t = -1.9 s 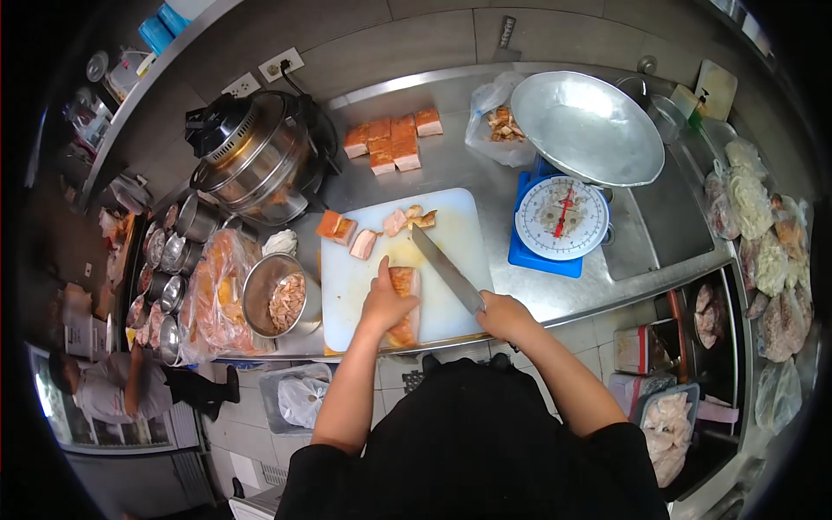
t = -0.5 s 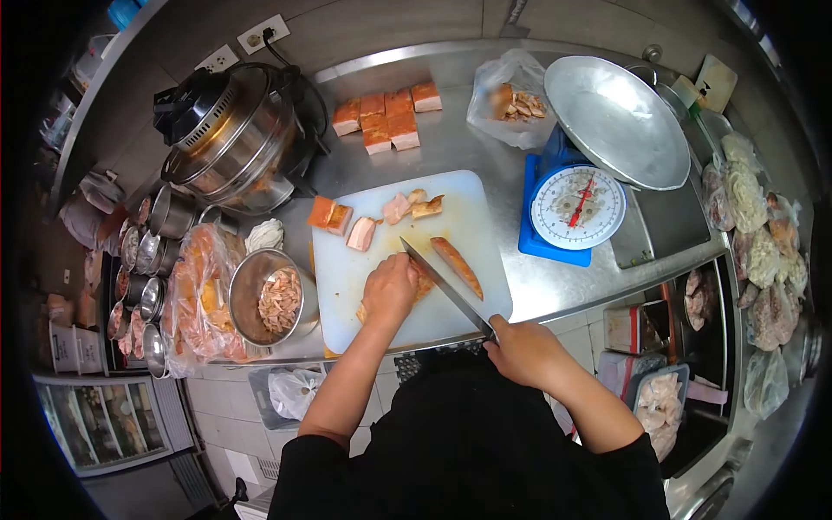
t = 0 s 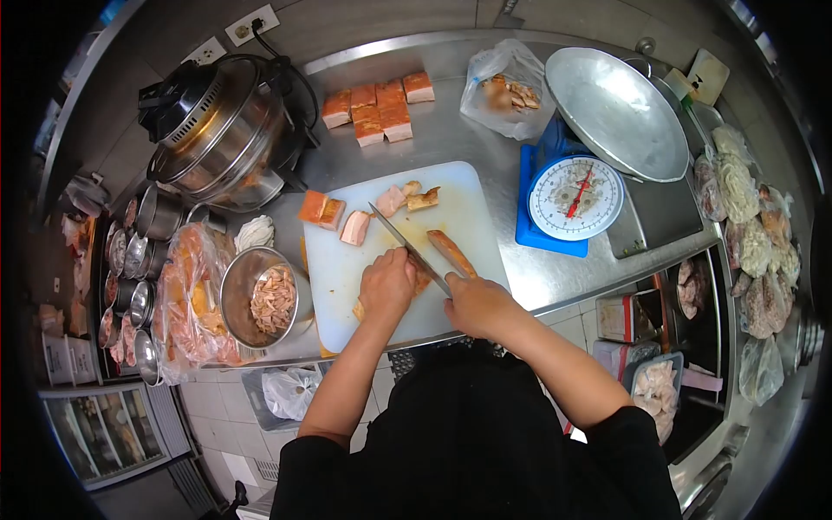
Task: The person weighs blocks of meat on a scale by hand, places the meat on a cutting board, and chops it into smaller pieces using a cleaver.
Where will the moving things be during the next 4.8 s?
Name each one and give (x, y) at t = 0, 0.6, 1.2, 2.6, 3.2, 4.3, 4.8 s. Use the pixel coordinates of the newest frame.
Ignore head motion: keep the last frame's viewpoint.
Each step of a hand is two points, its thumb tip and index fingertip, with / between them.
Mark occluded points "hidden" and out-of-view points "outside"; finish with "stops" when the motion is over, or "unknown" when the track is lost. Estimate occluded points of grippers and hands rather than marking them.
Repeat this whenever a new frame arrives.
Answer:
steel cleaver: (411, 250) (426, 266) (440, 264) (455, 259) (455, 259) (422, 295) (420, 300)
roast pork belly piece: (403, 286) (403, 285) (399, 281) (395, 288) (396, 288) (415, 265) (417, 266)
left hand: (408, 261)/(403, 259) (409, 258)/(405, 258) (406, 257)/(402, 257) (369, 249)/(398, 249) (369, 250)/(398, 248) (387, 274)/(385, 269) (387, 274)/(384, 269)
right hand: (451, 299)/(456, 287) (466, 317)/(468, 305) (477, 307)/(480, 299) (488, 307)/(493, 290) (488, 308)/(493, 292) (471, 351)/(480, 337) (464, 358)/(472, 341)

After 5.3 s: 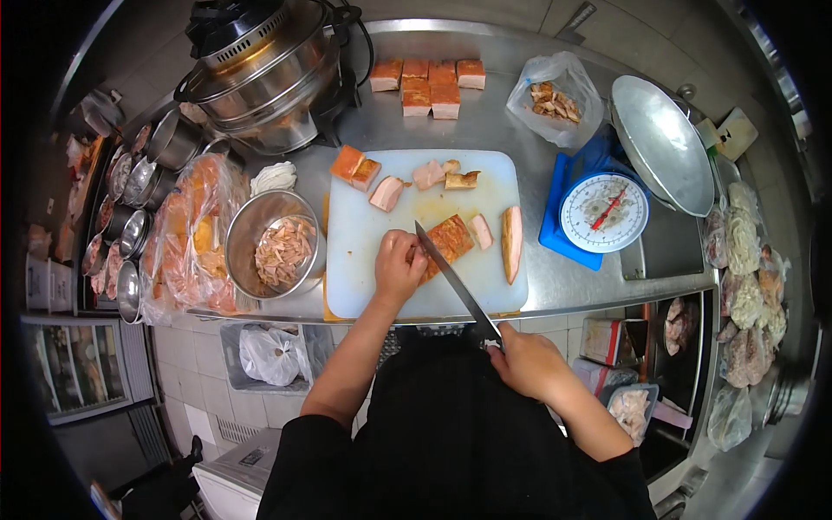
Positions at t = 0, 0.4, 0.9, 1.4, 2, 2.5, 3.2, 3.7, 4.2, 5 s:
steel cleaver: (456, 281) (439, 257) (431, 253) (433, 258) (473, 231) (499, 262) (501, 263) (508, 273) (504, 274) (498, 256)
roast pork belly piece: (438, 248) (437, 245) (437, 246) (422, 261) (385, 255) (386, 262) stops
roast pork belly block: hidden hidden hidden (444, 240) (444, 240) (454, 229) (704, 134) (668, 146) (674, 147) (495, 111)
left hand: (417, 247)/(414, 241) (421, 249)/(419, 241) (420, 249)/(417, 242) (417, 247)/(415, 238) (400, 263)/(383, 235) (458, 246)/(457, 204) (708, 142)/(701, 94) (681, 161)/(665, 110) (681, 161)/(674, 110) (509, 114)/(484, 91)
right hand: (494, 347)/(504, 334) (474, 313)/(483, 304) (467, 307)/(475, 300) (468, 311)/(474, 302) (504, 302)/(511, 294) (517, 318)/(525, 312) (520, 316)/(522, 306) (527, 319)/(527, 310) (524, 319)/(524, 310) (525, 311)/(528, 309)

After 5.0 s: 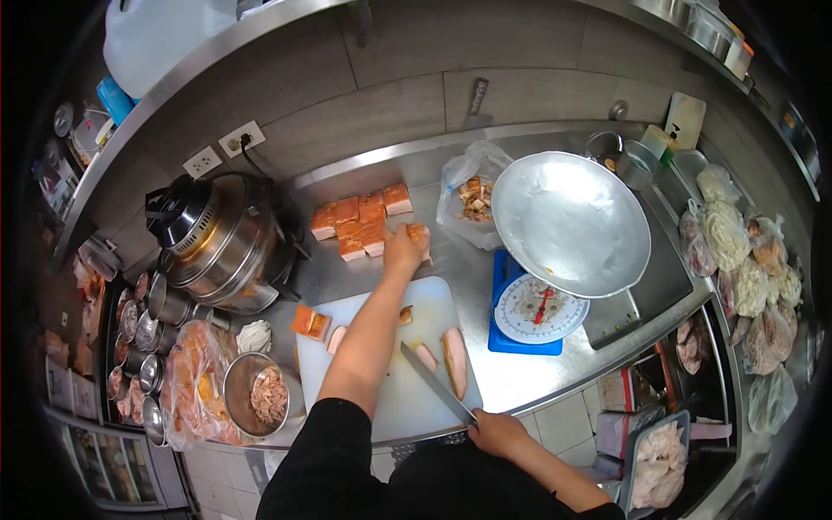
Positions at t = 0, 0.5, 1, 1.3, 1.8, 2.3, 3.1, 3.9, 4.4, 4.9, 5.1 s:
steel cleaver: (437, 382) (436, 382) (436, 384) (434, 384) (431, 387) (482, 367) (445, 402) (427, 385) (456, 373) (488, 394) (486, 389)
roast pork belly piece: (350, 399) (350, 399) (350, 399) (350, 399) (348, 395) (334, 385) stops
roast pork belly block: (416, 239) (416, 245) (404, 222) stops
small pork slice: (426, 357) (426, 357) (426, 357) (426, 357) (426, 357) (426, 357) (410, 378) (412, 382) (402, 361) stops
left hand: (429, 238)/(403, 221) (419, 252)/(412, 227) (396, 220)/(395, 206) (362, 247)/(354, 251) (358, 406)/(334, 378) (407, 367)/(413, 347) (405, 385)/(402, 376) (405, 384)/(403, 379) (385, 387)/(382, 381) (425, 272)/(422, 269) (406, 360)/(406, 356)
right hand: (470, 425)/(477, 420) (470, 427)/(477, 423) (468, 427)/(476, 423) (469, 427)/(475, 422) (466, 427)/(473, 419) (496, 424)/(507, 419) (481, 442)/(489, 430) (468, 420)/(473, 410) (478, 424)/(485, 419) (501, 449)/(504, 445) (502, 442)/(510, 441)

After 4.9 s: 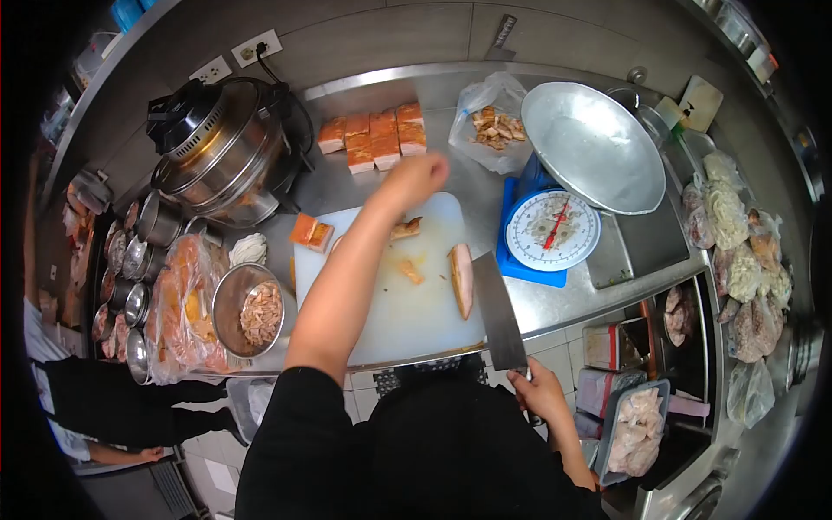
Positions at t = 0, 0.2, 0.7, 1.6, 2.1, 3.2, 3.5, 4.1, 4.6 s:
steel cleaver: (498, 312) (497, 305) (400, 294) (390, 283) (407, 268) (438, 322) (416, 335) (362, 315) (533, 292)
small pork slice: (410, 270) (413, 275) (407, 308) (405, 312) (403, 315) (409, 310) hidden hidden hidden
left hand: (445, 175)/(441, 174) (413, 273)/(412, 269) (398, 311)/(398, 304) (400, 306)/(399, 302) (379, 293)/(380, 288) (396, 291)/(378, 276) (390, 294)/(372, 276) (244, 285)/(234, 279) (474, 273)/(463, 262)
right hand: (508, 372)/(510, 371) (512, 363)/(518, 365) (444, 329)/(451, 319) (427, 318)/(436, 309) (436, 312)/(438, 315) (462, 366)/(464, 367) (433, 367)/(433, 362) (406, 364)/(414, 356) (540, 357)/(545, 361)

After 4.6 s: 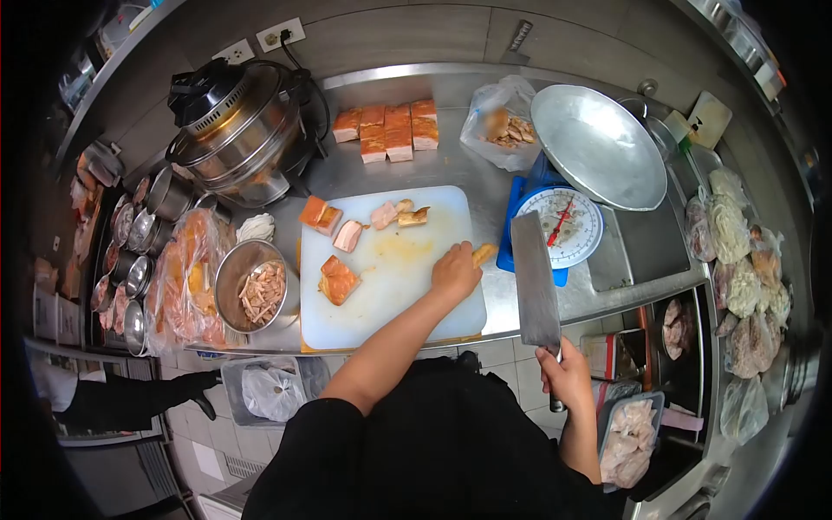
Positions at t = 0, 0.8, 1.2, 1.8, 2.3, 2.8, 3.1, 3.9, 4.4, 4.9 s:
steel cleaver: (534, 282) (482, 295) stops
roast pork belly piece: (338, 279) (338, 279) (338, 279) (337, 281) (345, 312) (353, 307) (365, 305) (364, 284) (366, 281) (368, 277)
long roast pork strip: (476, 259) (415, 280) (427, 253) (434, 277) stops
left hand: (477, 264)/(467, 253) (408, 290)/(406, 271) (429, 260)/(421, 252) (342, 278)/(324, 260) (340, 325)/(341, 296) (338, 324)/(340, 308) (352, 318)/(355, 296) (353, 279)/(356, 282) (349, 264)/(356, 290) (358, 265)/(359, 285)
right hand: (538, 347)/(542, 352) (498, 344)/(501, 341) (499, 348)/(503, 343) (507, 352)/(508, 343) stops

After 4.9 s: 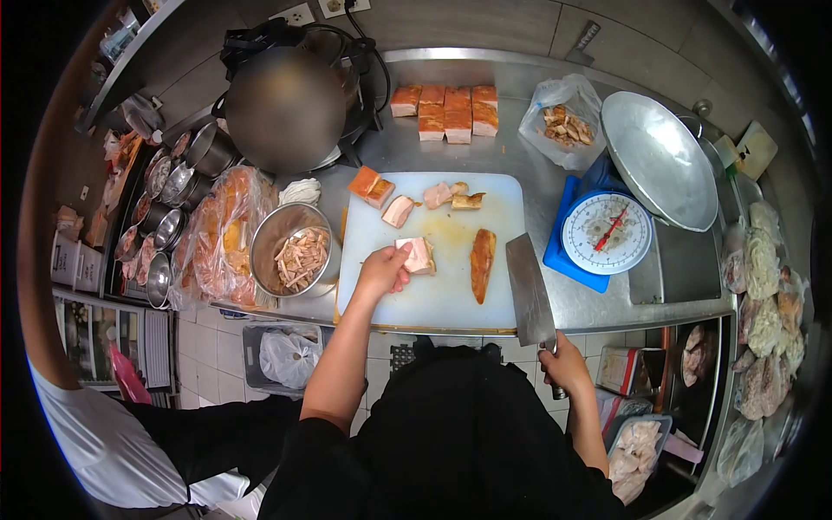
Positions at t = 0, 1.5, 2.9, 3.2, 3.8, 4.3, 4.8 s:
roast pork belly piece: (415, 255) (435, 260) (441, 295) (446, 292) (424, 262) (424, 261) (438, 265)
left hand: (408, 241)/(405, 262) (432, 267)/(423, 267) (425, 294)/(424, 282) (445, 307)/(441, 285) (425, 279)/(418, 253) (421, 278)/(419, 246) (430, 287)/(426, 260)

